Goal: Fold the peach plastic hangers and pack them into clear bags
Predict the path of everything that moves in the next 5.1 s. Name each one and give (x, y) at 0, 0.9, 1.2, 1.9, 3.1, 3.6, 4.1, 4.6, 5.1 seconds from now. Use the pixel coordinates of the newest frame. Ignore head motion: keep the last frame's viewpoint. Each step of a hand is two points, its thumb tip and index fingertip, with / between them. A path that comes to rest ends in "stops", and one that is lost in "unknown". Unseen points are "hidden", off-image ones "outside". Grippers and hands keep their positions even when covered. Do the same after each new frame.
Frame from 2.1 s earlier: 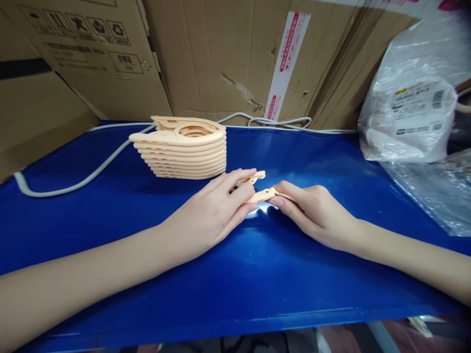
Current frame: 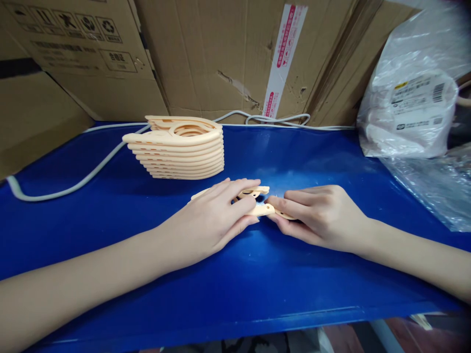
peach plastic folding hanger: (244, 200) (242, 221) (240, 224) (240, 217) (236, 222) (237, 219) (241, 215) (248, 216) (251, 210)
left hand: (253, 217)/(259, 208) (246, 209)/(249, 209) (241, 209)/(249, 201) (241, 201)/(240, 191) (238, 201)/(239, 194) (244, 209)/(245, 201) (241, 203)/(248, 202) (228, 201)/(252, 201) (235, 204)/(255, 191)
right hand: (275, 214)/(273, 211) (282, 239)/(295, 232) (285, 242)/(288, 242) (279, 227)/(262, 219) (282, 254)/(260, 263) (276, 239)/(256, 243) (276, 224)/(258, 227) (282, 208)/(264, 212) (278, 195)/(267, 190)

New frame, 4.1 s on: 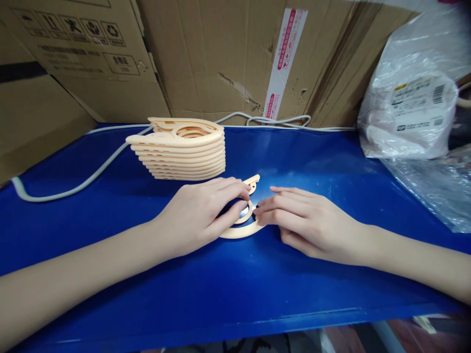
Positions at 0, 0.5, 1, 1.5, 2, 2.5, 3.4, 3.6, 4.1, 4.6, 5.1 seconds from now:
peach plastic folding hanger: (243, 216) (250, 216) (253, 211) (264, 216) (257, 215) (258, 211) (256, 210) (257, 209) (255, 169) (159, 96) (177, 120)
left hand: (243, 203)/(250, 203) (230, 201)/(253, 202) (237, 204)/(256, 192) (236, 218)/(260, 189) (255, 240)/(256, 187) (255, 232)/(269, 180) (257, 234)/(263, 179) (256, 236)/(265, 180) (254, 201)/(257, 126) (159, 117)/(159, 56) (178, 132)/(183, 91)
right hand: (278, 224)/(260, 228) (284, 209)/(266, 213) (280, 196)/(269, 190) (278, 201)/(273, 197) (270, 244)/(251, 199) (276, 192)/(283, 208) (277, 195)/(280, 208) (276, 195)/(282, 209) (312, 156)/(284, 183) (272, 214)/(256, 181) (272, 212)/(258, 185)

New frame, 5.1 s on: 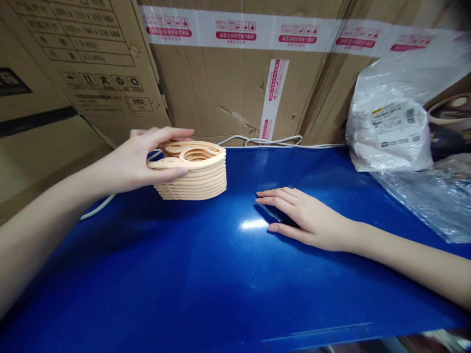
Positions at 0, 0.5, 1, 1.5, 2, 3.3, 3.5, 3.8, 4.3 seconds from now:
left hand: (189, 166)/(192, 133) (185, 168)/(192, 135) (184, 167)/(191, 135) (183, 165)/(191, 132) (164, 143)/(172, 137) (170, 144)/(168, 146) (169, 144)/(167, 146) (169, 144)/(168, 146) (158, 116)/(170, 105)

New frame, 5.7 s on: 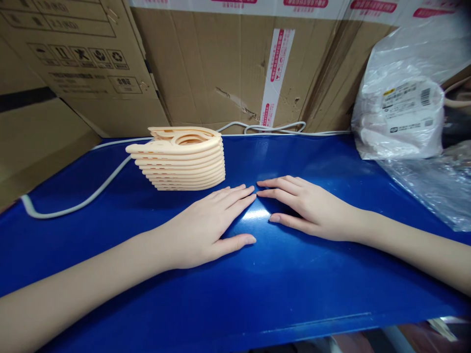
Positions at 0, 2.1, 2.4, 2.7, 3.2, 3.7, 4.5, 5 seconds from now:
clear plastic bag: (433, 190) (430, 190) (390, 185) (307, 174) (296, 185) (294, 202) (295, 192) (305, 201)
left hand: (256, 241)/(255, 198) (256, 241)/(258, 199) (256, 240)/(258, 199) (251, 225)/(264, 185) (252, 225)/(254, 221) (260, 234)/(248, 209) (250, 218)/(248, 204) (254, 226)/(245, 205)
right hand: (270, 220)/(257, 197) (381, 162)/(376, 157) unknown

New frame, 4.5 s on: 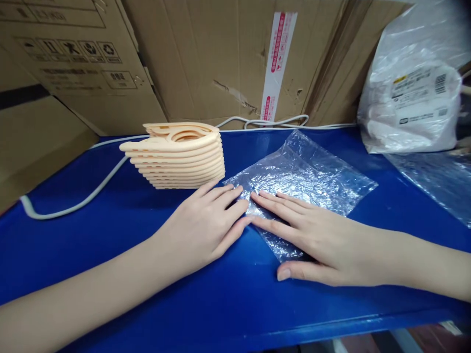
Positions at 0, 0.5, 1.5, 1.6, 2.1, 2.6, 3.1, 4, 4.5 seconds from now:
peach plastic folding hanger: (174, 137) (174, 137) (174, 137) (174, 137) (174, 137) (174, 137) (175, 136) (258, 233) (263, 220)
clear plastic bag: (298, 191) (309, 200) (299, 218) (297, 218) (299, 218) (300, 221) (296, 214) stops
left hand: (249, 218)/(248, 203) (254, 227)/(245, 205) (256, 245)/(268, 208) (259, 250)/(269, 212) (251, 263)/(268, 216) (214, 186)/(240, 149) (181, 143)/(177, 121) (270, 286)/(264, 201) (261, 260)/(258, 188)
right hand: (277, 280)/(247, 218) outside/(263, 287) (288, 190)/(281, 159) (286, 191)/(279, 161) (298, 186)/(293, 160) (309, 218)/(285, 179) (307, 207)/(287, 172) (298, 250)/(265, 195) (291, 228)/(267, 190)

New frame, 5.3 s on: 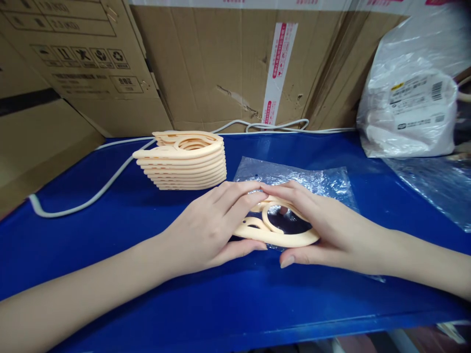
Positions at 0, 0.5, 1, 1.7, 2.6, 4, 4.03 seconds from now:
peach plastic folding hanger: (271, 222) (325, 172) (375, 181) (342, 188) (333, 170) (289, 188) (289, 188)
clear plastic bag: (303, 206) (303, 206) (297, 214) (292, 206) (294, 205) (300, 217) (300, 216)
left hand: (266, 245)/(267, 200) (247, 216)/(253, 175) (246, 228)/(252, 197) (248, 227)/(254, 195) (249, 234)/(256, 200) (259, 249)/(279, 220) (258, 249)/(279, 220)
right hand: (280, 264)/(260, 190) (327, 196)/(304, 146) (375, 195)/(352, 172) (342, 204)/(318, 175) (331, 185)/(322, 159) (309, 199)/(296, 168) (309, 199)/(295, 168)

